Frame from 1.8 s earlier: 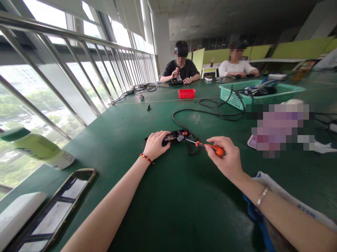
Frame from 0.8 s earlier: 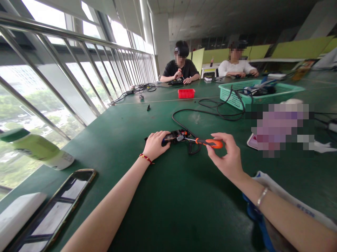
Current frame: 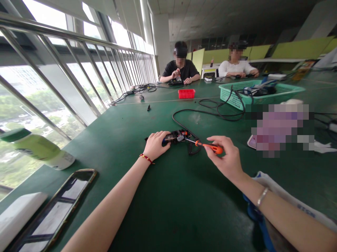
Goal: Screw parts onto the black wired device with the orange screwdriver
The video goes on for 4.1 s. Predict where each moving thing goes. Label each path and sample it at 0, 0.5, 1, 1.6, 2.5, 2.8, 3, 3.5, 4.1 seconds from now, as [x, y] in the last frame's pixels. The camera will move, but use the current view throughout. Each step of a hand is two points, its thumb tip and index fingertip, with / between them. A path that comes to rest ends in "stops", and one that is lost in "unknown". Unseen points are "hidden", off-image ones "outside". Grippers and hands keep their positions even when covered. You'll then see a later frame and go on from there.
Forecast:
right hand: [207, 147]/[208, 143] [208, 148]/[211, 137] [209, 147]/[210, 137] [207, 147]/[208, 142] [210, 146]/[213, 137] [209, 146]/[212, 139] [211, 146]/[216, 135] [210, 146]/[213, 139] [210, 145]/[212, 140]

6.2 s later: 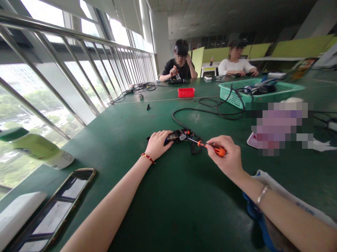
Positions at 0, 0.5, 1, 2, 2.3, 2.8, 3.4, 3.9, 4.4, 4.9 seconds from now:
right hand: [208, 146]/[209, 144] [210, 144]/[212, 138] [211, 144]/[214, 135] [210, 145]/[213, 138] [210, 145]/[215, 134] [210, 146]/[213, 136] [208, 146]/[209, 142] [208, 146]/[210, 140] [210, 146]/[212, 136] [210, 145]/[213, 136]

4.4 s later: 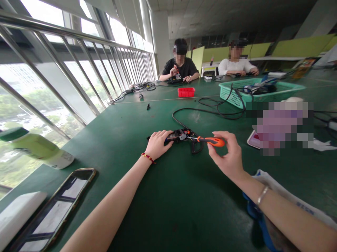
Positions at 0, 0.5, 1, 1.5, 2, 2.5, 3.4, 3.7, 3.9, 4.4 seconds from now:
black wired device: [172, 136] [172, 136] [170, 136] [124, 137] [114, 139] [132, 132] [170, 139] stops
orange screwdriver: [207, 140] [208, 139] [203, 148] [197, 151] [198, 151] [203, 143] stops
left hand: [172, 141]/[173, 133] [172, 141]/[173, 133] [171, 141]/[170, 134] [132, 139]/[126, 138] [116, 138]/[113, 135] [135, 133]/[134, 128] [131, 137]/[137, 132] [132, 138]/[136, 140] [145, 145]/[148, 147] [176, 148]/[178, 148]
right hand: [210, 145]/[212, 136] [210, 145]/[213, 136] [199, 154]/[195, 149] [196, 159]/[190, 153] [196, 159]/[191, 154] [200, 151]/[196, 144] [201, 150]/[197, 141] stops

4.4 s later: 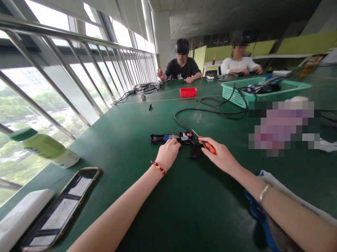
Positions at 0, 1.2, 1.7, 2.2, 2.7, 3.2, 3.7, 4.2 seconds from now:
orange screwdriver: [204, 143] [200, 150] [200, 150] [200, 150] [199, 150] [210, 142] [208, 144] [206, 144]
left hand: [178, 148]/[180, 148] [174, 138]/[175, 138] [175, 138]/[177, 138] [179, 141]/[182, 140] [180, 143]/[181, 144] [171, 141]/[174, 129] [177, 144]/[172, 133] [179, 145]/[173, 136]
right hand: [203, 149]/[199, 141] [198, 158]/[193, 151] [197, 157]/[193, 150] [197, 157]/[193, 150] [197, 157]/[193, 150] [211, 146]/[210, 142] [209, 149]/[210, 142] [208, 149]/[208, 142]

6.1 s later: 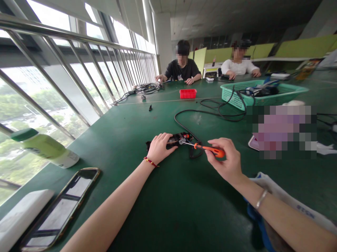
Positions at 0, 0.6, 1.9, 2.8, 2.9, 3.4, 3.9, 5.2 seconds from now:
right hand: [207, 151]/[209, 144] [205, 147]/[208, 137] [212, 150]/[212, 138] [208, 153]/[209, 145] [208, 154]/[209, 145] [205, 153]/[205, 150] [205, 152]/[205, 147] [205, 153]/[206, 146]

